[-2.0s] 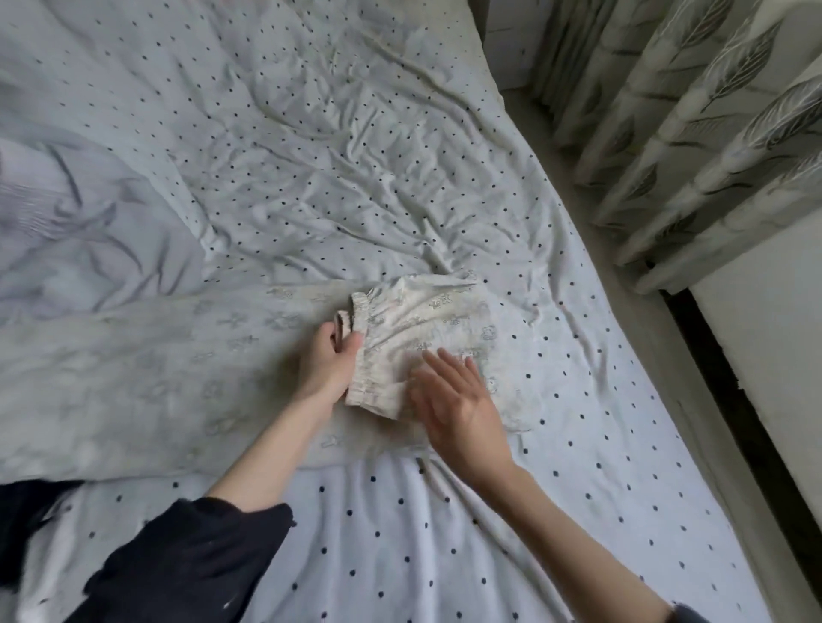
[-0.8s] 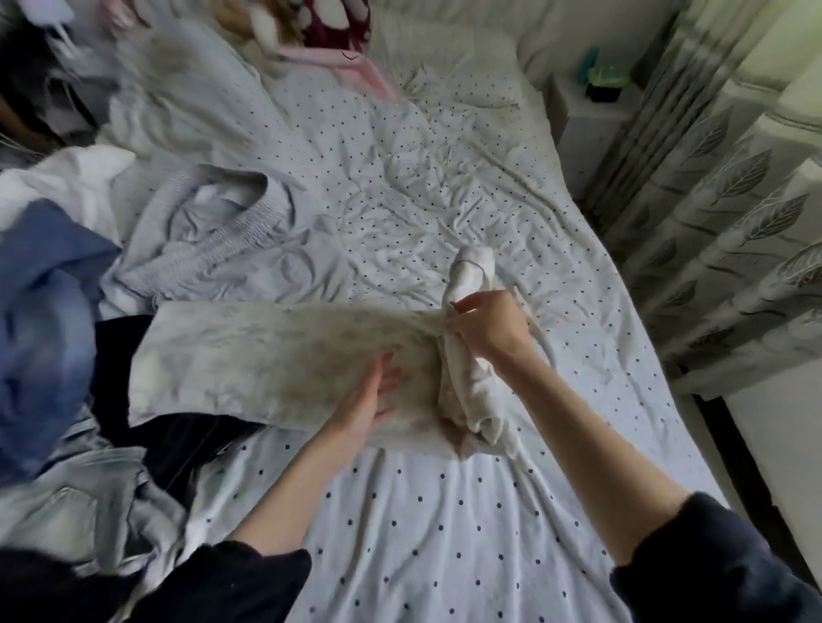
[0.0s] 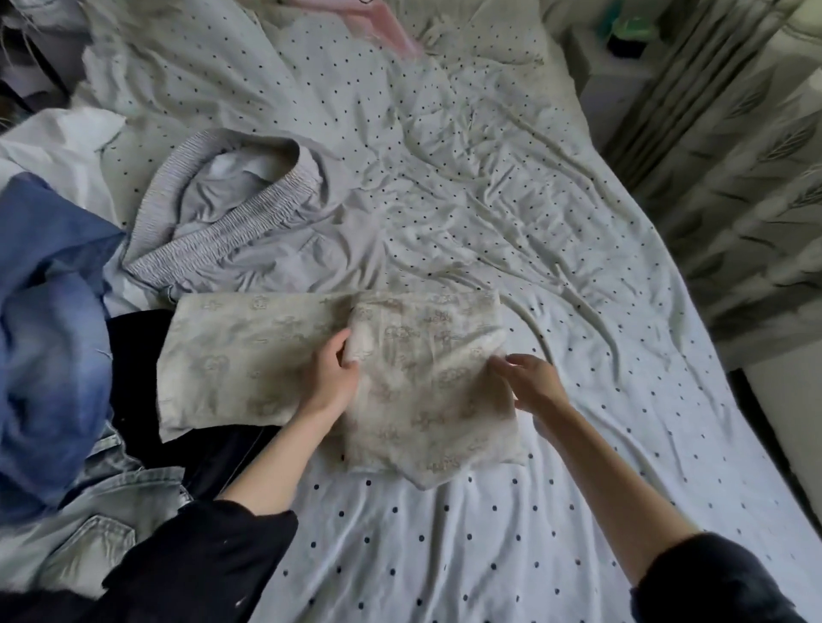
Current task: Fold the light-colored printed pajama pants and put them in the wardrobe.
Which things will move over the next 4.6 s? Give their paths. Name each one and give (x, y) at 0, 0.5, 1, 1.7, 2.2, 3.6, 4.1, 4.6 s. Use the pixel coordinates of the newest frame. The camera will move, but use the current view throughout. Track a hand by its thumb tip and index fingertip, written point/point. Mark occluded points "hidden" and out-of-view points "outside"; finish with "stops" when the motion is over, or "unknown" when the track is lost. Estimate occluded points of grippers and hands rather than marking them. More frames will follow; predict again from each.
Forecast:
light printed pajama pants: (379, 376) (388, 375) (361, 361) (241, 380) (250, 378) (634, 585) hidden hidden
left hand: (353, 362)/(347, 328) (368, 325)/(352, 289) (312, 348)/(323, 336) (130, 369)/(151, 363) (170, 350)/(178, 359) (518, 477)/(528, 472) unknown
right hand: (490, 357)/(496, 365) (486, 356)/(499, 367) (434, 295)/(454, 310) (288, 330)/(289, 340) (325, 358)/(330, 356) outside unknown

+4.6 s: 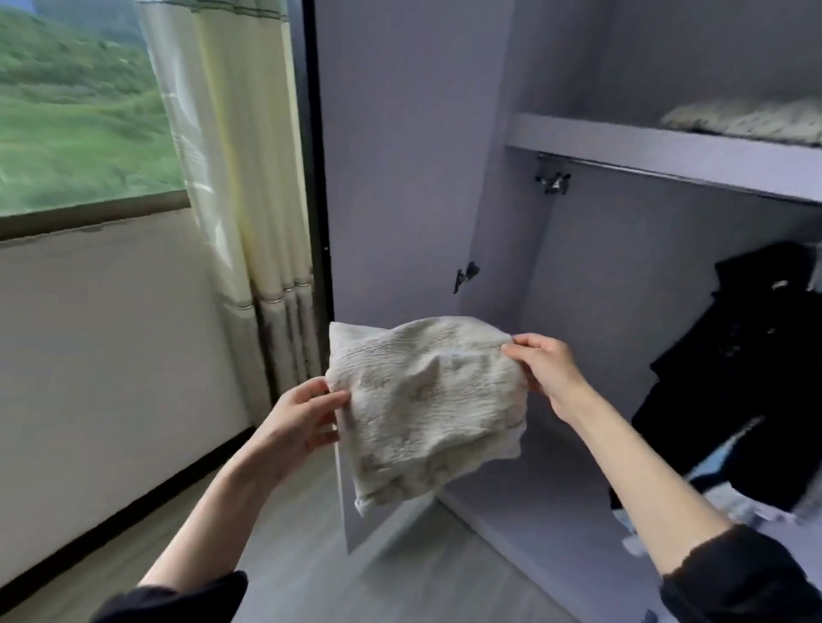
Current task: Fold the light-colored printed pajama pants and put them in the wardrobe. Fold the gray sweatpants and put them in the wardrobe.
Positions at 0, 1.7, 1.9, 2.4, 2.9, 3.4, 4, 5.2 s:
light printed pajama pants: (428, 405) (621, 117) (641, 113) (666, 109) (669, 86) (680, 76) hidden hidden
left hand: (351, 394)/(351, 390) (623, 117)/(603, 118) (646, 115)/(634, 113) (672, 95)/(670, 98) (680, 103)/(678, 103) (513, 144)/(520, 128) outside unknown
right hand: (499, 348)/(498, 346) (720, 90)/(722, 100) (712, 98)/(714, 105) (709, 103)/(714, 113) (712, 101)/(721, 100) (550, 140)/(544, 127) outside unknown

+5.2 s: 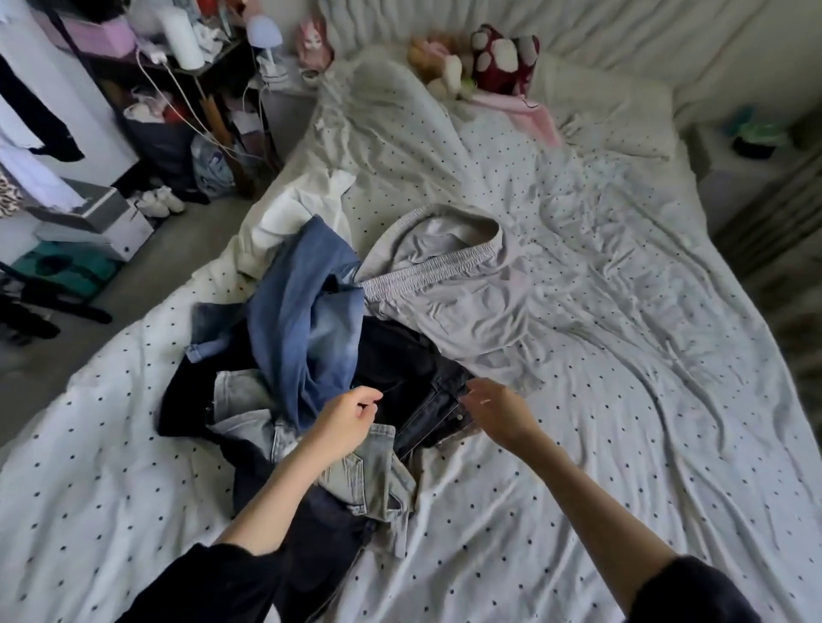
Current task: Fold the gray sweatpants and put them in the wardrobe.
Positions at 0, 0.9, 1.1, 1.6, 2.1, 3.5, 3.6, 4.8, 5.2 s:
gray sweatpants: (452, 285) (439, 279) (473, 276) (640, 335) (696, 425) (765, 450) (817, 467) outside outside
left hand: (373, 403)/(382, 391) (413, 335)/(411, 305) (431, 321)/(441, 276) (560, 366)/(561, 358) (688, 464)/(689, 460) (758, 555)/(754, 540) outside outside outside
right hand: (466, 398)/(465, 391) (493, 309)/(490, 306) (521, 329)/(525, 328) (727, 389)/(753, 383) (809, 498)/(787, 501) outside outside outside outside

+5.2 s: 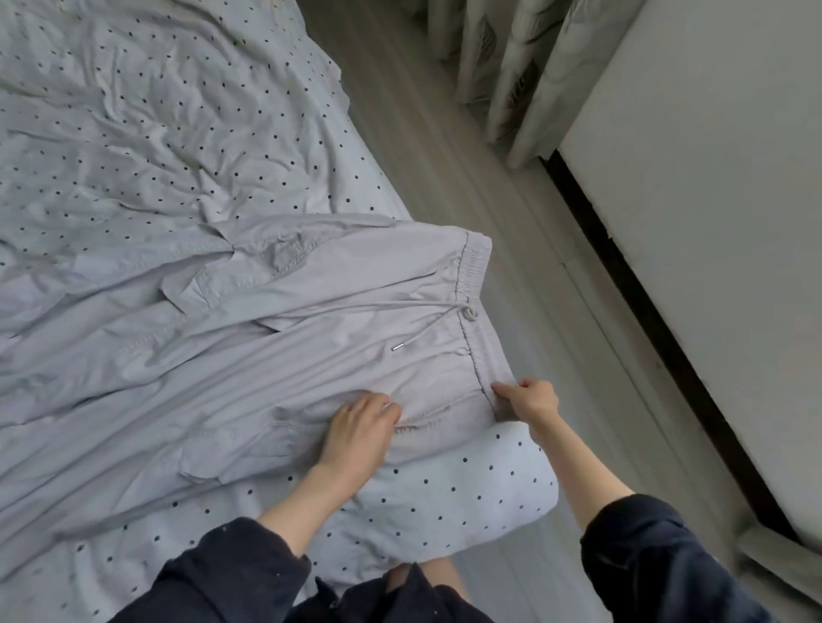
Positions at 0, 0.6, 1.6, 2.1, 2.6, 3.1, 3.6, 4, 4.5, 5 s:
gray sweatpants: (225, 360) (211, 385) (112, 423) (74, 448) outside (38, 472) outside outside outside (10, 441)
left hand: (383, 455)/(390, 435) (352, 469)/(365, 426) outside outside outside outside outside outside outside outside
right hand: (493, 387)/(512, 397) (460, 414)/(467, 408) (48, 545)/(41, 524) outside outside outside outside outside outside outside

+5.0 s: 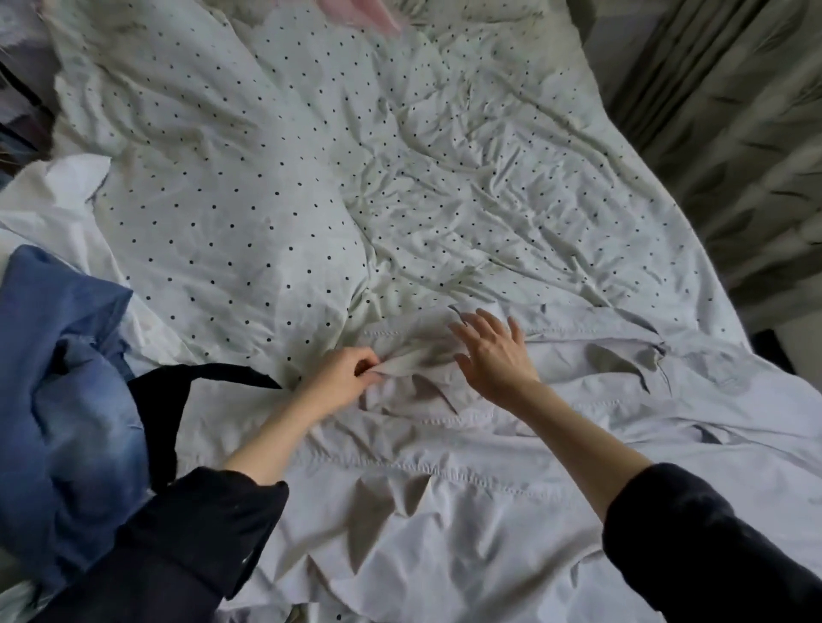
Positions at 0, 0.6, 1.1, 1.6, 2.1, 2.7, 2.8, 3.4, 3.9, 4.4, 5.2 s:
gray sweatpants: (527, 456) (514, 415) (555, 382) (508, 370) (509, 413) (524, 449) (524, 449) (524, 449) (579, 452) (602, 493) (629, 402)
left hand: (383, 373)/(380, 373) (372, 313)/(358, 315) (322, 249)/(300, 251) (250, 197)/(244, 190) (277, 361)/(261, 344) (251, 374)/(262, 349) (290, 409)/(303, 387) (557, 588)/(569, 534) (602, 592)/(616, 564) outside (673, 308)/(661, 302)
right hand: (454, 348)/(448, 315) (459, 297)/(453, 301) (532, 212)/(524, 213) (467, 230)/(480, 203) (416, 431)/(403, 387) (397, 415)/(398, 370) (417, 443)/(422, 393) outside/(729, 577) outside outside outside

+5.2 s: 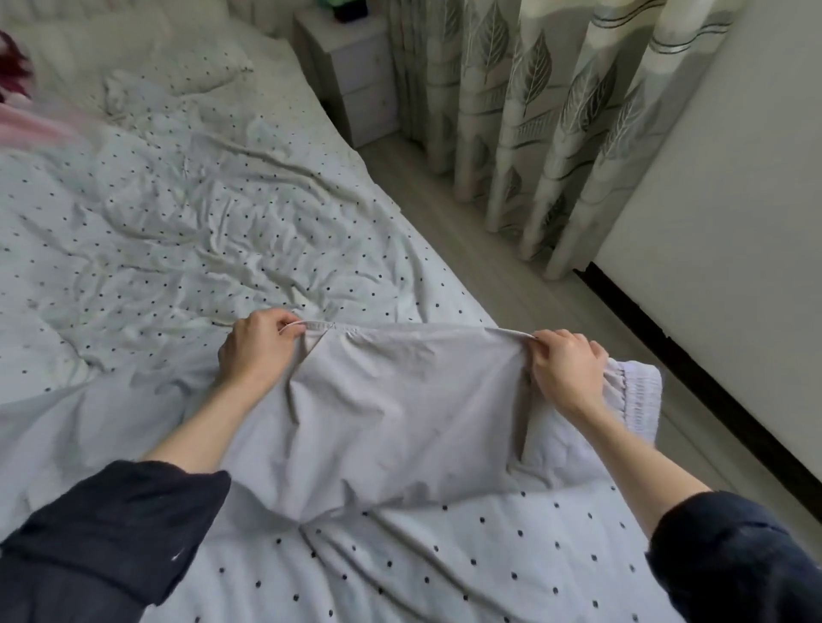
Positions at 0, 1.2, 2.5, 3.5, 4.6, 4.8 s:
gray sweatpants: (347, 424) (297, 431) (171, 458) (194, 429) (192, 441) (188, 442)
left hand: (297, 322)/(296, 318) (165, 588)/(151, 520) outside outside outside outside
right hand: (542, 341)/(529, 341) (225, 488)/(191, 449) outside outside outside outside

